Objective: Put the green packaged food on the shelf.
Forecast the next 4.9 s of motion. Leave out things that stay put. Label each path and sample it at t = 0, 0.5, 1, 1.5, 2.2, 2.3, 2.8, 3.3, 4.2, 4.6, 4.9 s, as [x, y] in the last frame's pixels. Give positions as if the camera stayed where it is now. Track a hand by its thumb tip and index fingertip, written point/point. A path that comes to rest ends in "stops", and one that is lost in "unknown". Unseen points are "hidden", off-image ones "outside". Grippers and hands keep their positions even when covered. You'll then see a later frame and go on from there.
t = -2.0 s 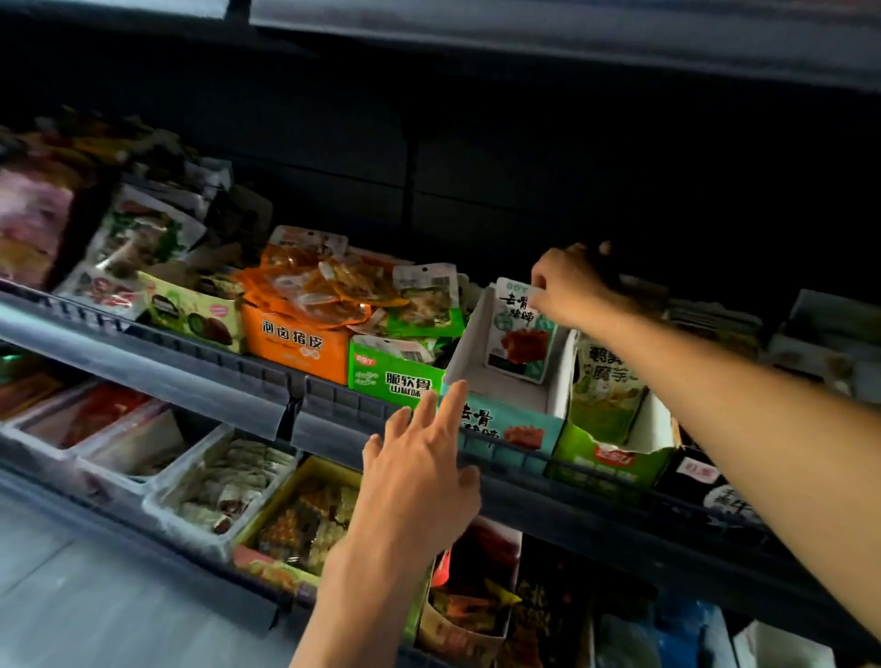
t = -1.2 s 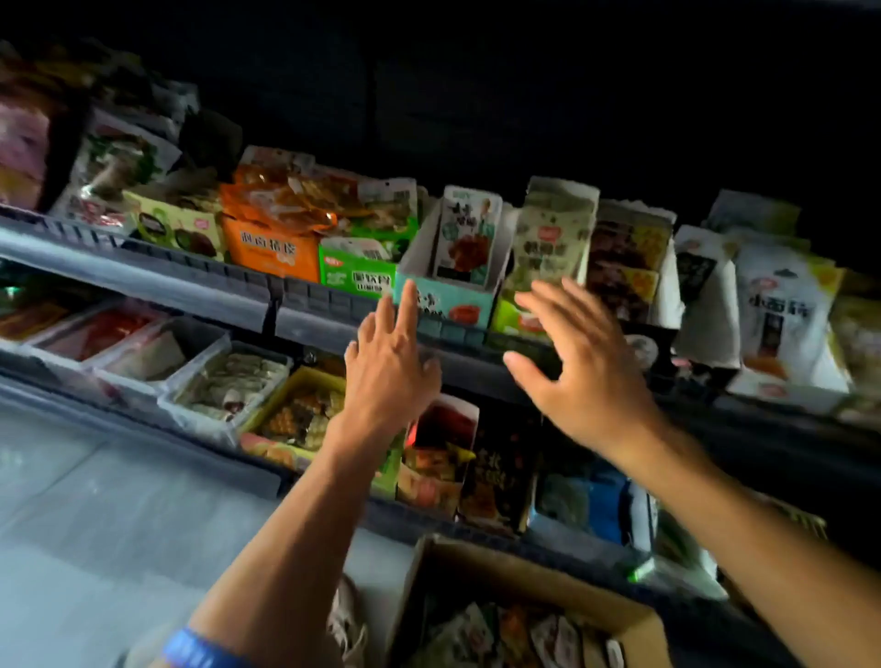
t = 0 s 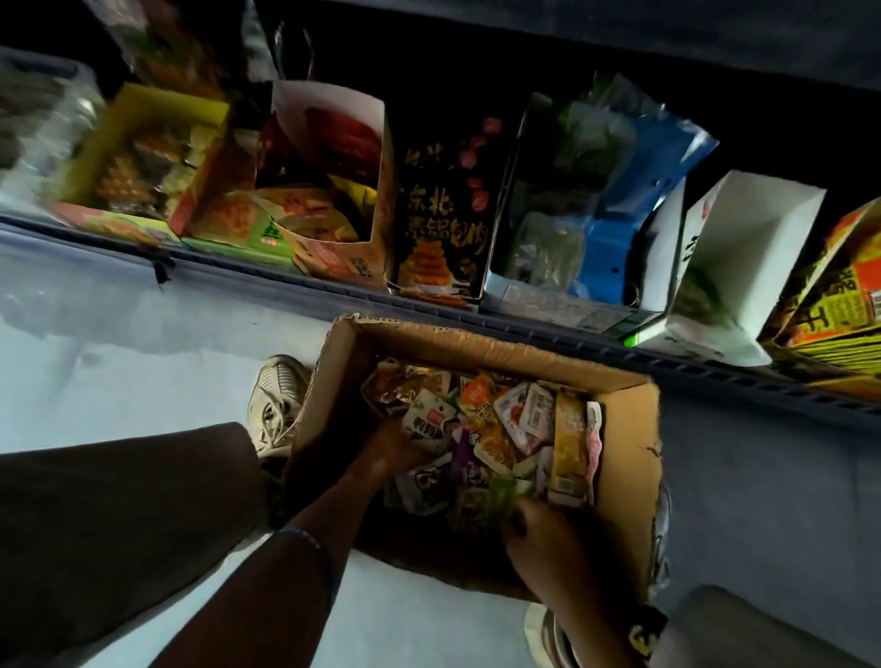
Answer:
green quail egg konjac packets: [428, 438] [438, 437] [341, 463] [340, 429] hidden hidden hidden hidden outside outside outside
white and teal snack packet: hidden hidden [449, 433] [825, 241] hidden hidden hidden hidden hidden outside outside
white and teal snack packet: hidden hidden [436, 365] [556, 51] hidden hidden hidden hidden hidden hidden hidden
left hand: [437, 452]/[424, 419] [436, 456]/[436, 432] [367, 422]/[357, 392] [327, 330]/[377, 260] unknown
right hand: [500, 513]/[498, 498] [507, 508]/[504, 504] [483, 447]/[477, 437] [860, 267]/[821, 117] unknown

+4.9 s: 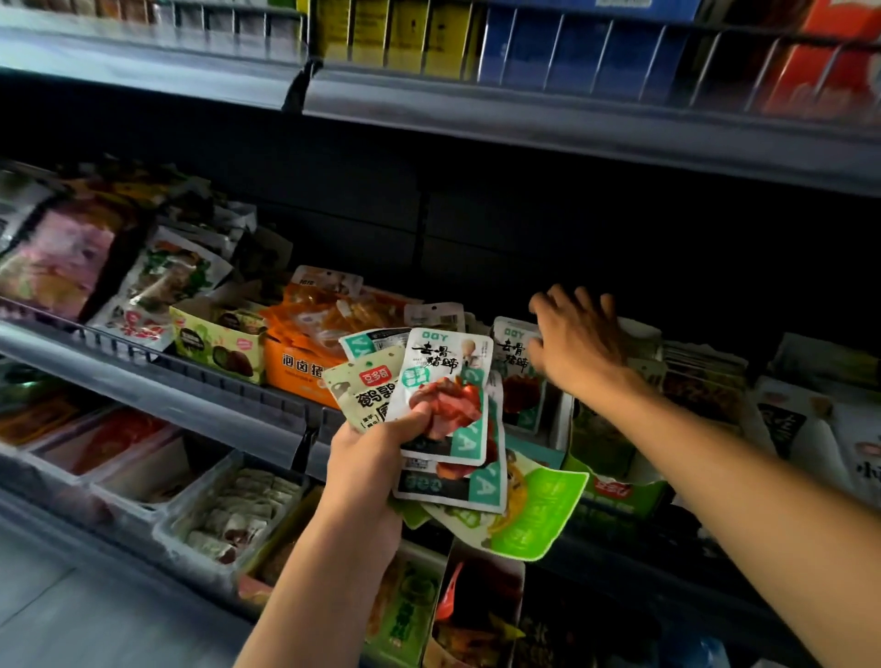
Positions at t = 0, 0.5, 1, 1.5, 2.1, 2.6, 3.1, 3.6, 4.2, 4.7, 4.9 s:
green quail egg konjac packets: [489, 512] [519, 521] [498, 507] [454, 441] [440, 440] [445, 442] [438, 443] [437, 445] [453, 457] [495, 501] [477, 474]
white and teal snack packet: [445, 395] [509, 379] [568, 351] [551, 339] [528, 375] [505, 383] [517, 350] [517, 350] hidden hidden hidden
white and teal snack packet: [454, 475] [518, 466] [512, 428] [506, 374] hidden hidden [500, 389] [489, 395] [509, 384] [518, 391] [524, 396]
white and teal snack packet: [373, 343] [437, 328] [434, 322] [401, 319] [391, 326] [391, 327] [381, 328] [383, 330] [419, 330] [484, 339] [538, 286]
left hand: [433, 414]/[425, 396] [498, 425]/[484, 406] [485, 419]/[473, 400] [441, 388]/[425, 386] [431, 385]/[412, 375] [430, 386]/[408, 378] [425, 387]/[406, 380] [424, 388]/[407, 380] [448, 400]/[434, 388] [489, 426]/[484, 410] [465, 415]/[455, 406]
right hand: [531, 331]/[535, 302] [514, 345]/[525, 328] [593, 322]/[593, 302] [572, 309]/[582, 291] [535, 336]/[536, 335] [514, 362]/[499, 343] [508, 421]/[508, 419] [505, 412]/[497, 401] [519, 376]/[506, 357] [498, 346]/[498, 350] [540, 326]/[539, 311]

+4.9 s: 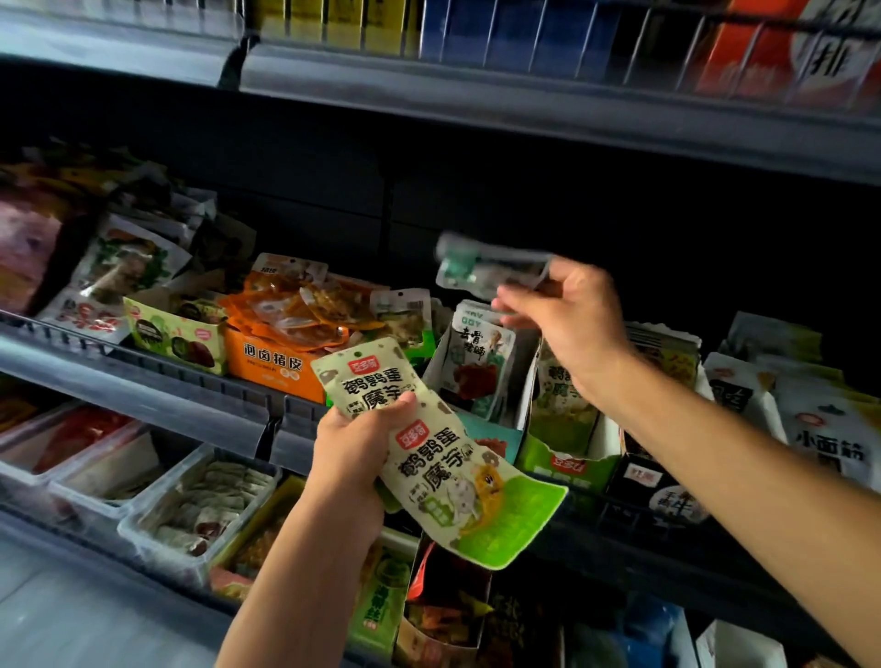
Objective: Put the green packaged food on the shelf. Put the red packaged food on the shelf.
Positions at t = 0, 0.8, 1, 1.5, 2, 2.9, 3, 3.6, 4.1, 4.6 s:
green quail egg konjac packets: [434, 455] [415, 446] [416, 445] [419, 446] [428, 435] [714, 544] [707, 521] [599, 366] [572, 406] [578, 408]
white and teal snack packet: [493, 269] [498, 315] [489, 322] [472, 375] [476, 367] stops
left hand: [421, 398]/[413, 389] [394, 381]/[386, 379] [394, 377]/[386, 373] [401, 381]/[394, 375] [417, 369]/[413, 367] [709, 576]/[716, 480] [686, 548]/[681, 456] [593, 453]/[564, 410] [592, 466]/[564, 428] [594, 494]/[576, 418]
right hand: [494, 308]/[493, 293] [510, 300]/[512, 288] [511, 294]/[507, 287] [476, 334]/[466, 332] [463, 421]/[468, 389] [773, 535]/[729, 467] [769, 513]/[728, 447] [624, 339]/[629, 338] [598, 374]/[620, 330] [635, 473]/[672, 399]

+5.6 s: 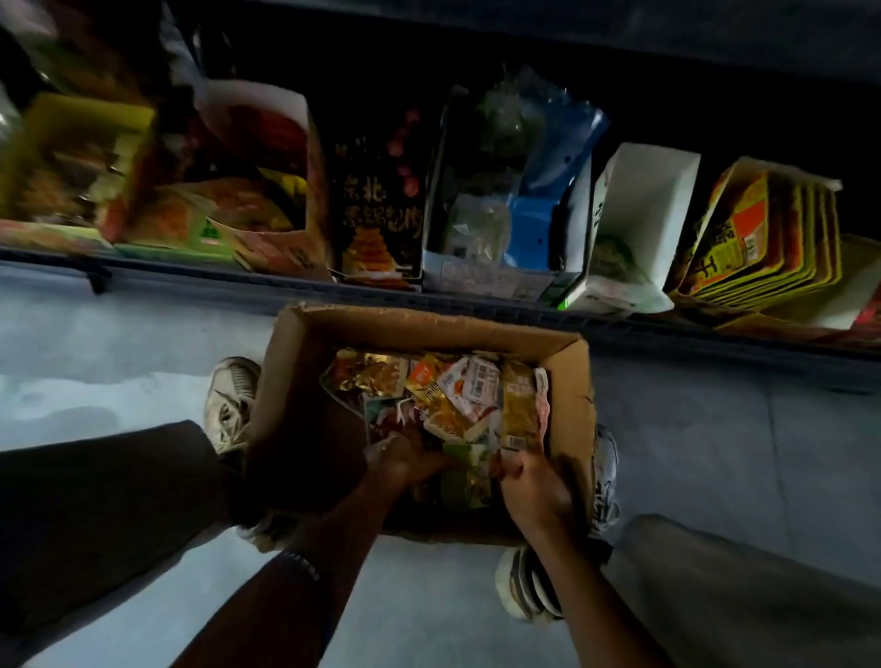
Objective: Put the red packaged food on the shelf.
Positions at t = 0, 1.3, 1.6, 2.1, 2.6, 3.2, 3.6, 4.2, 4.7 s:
red and white snack packets: hidden [491, 419] [451, 394] [492, 357] [335, 243] [373, 256] [392, 444] [495, 445] [500, 372]
red and white snack packet: [472, 384] [490, 370] [435, 315] [441, 161] [785, 89] [536, 347] [510, 382] [574, 322] [628, 292]
gold foil snack packets: hidden [460, 450] [436, 425] [434, 435] [406, 172] [517, 165] [361, 266] [417, 396] [398, 332]
left hand: [469, 450]/[431, 422] [487, 396]/[488, 378] [442, 357]/[441, 326] [497, 279]/[503, 204] [411, 285]/[397, 218] [471, 290]/[510, 296] [368, 209]/[502, 283] [518, 385]/[549, 360] [473, 323]/[482, 207]
right hand: [507, 464]/[502, 459] [519, 452]/[511, 453] [533, 361]/[510, 353] [517, 175]/[547, 152] [853, 58]/[761, 86] [585, 244]/[542, 260] [514, 284]/[469, 290] [625, 231]/[581, 245] [712, 221]/[671, 224]

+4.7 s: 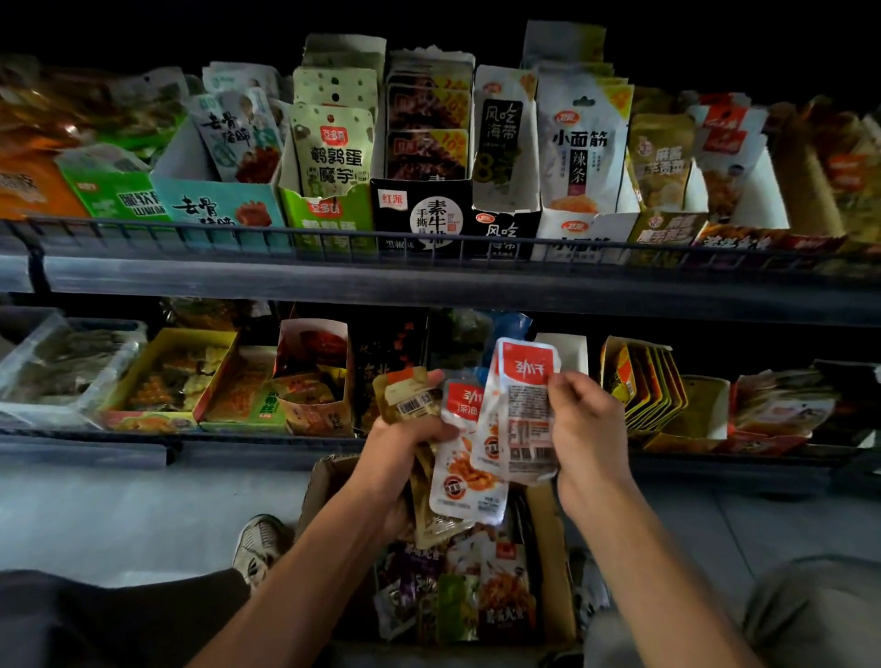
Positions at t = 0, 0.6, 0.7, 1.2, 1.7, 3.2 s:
red and white snack packets: [469, 457] [458, 417] [452, 418] [474, 427] [702, 273] [797, 193]
red and white snack packet: [522, 410] [549, 387] [514, 411] [490, 401] [734, 277] hidden
gold foil snack packets: [417, 441] [399, 409] [402, 407] [437, 398] [646, 243] [677, 255]
left hand: [453, 432]/[452, 379] [455, 427]/[441, 389] [458, 424]/[445, 391] [484, 405]/[468, 360] [712, 232]/[734, 211] [712, 200]/[686, 186]
right hand: [550, 377]/[532, 380] [581, 358]/[569, 370] [525, 377]/[518, 393] [504, 360]/[479, 341] [733, 239]/[734, 230] [813, 202]/[788, 180]

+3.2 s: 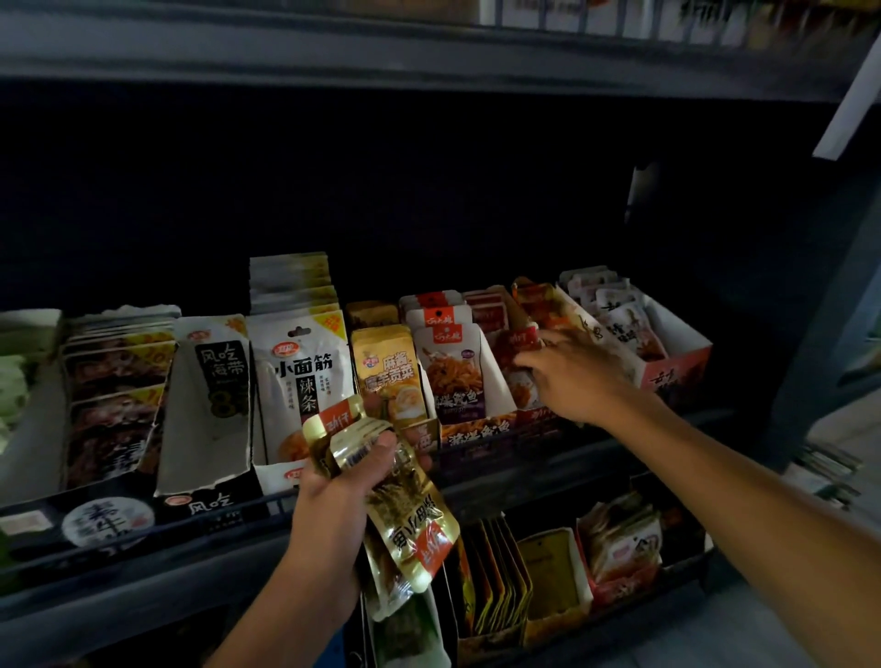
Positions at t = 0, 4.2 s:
gold foil snack packets: [388, 503] [360, 538]
left hand: [401, 436]/[384, 417] [411, 573]/[410, 536]
right hand: [533, 373]/[511, 354] [517, 369]/[506, 373]

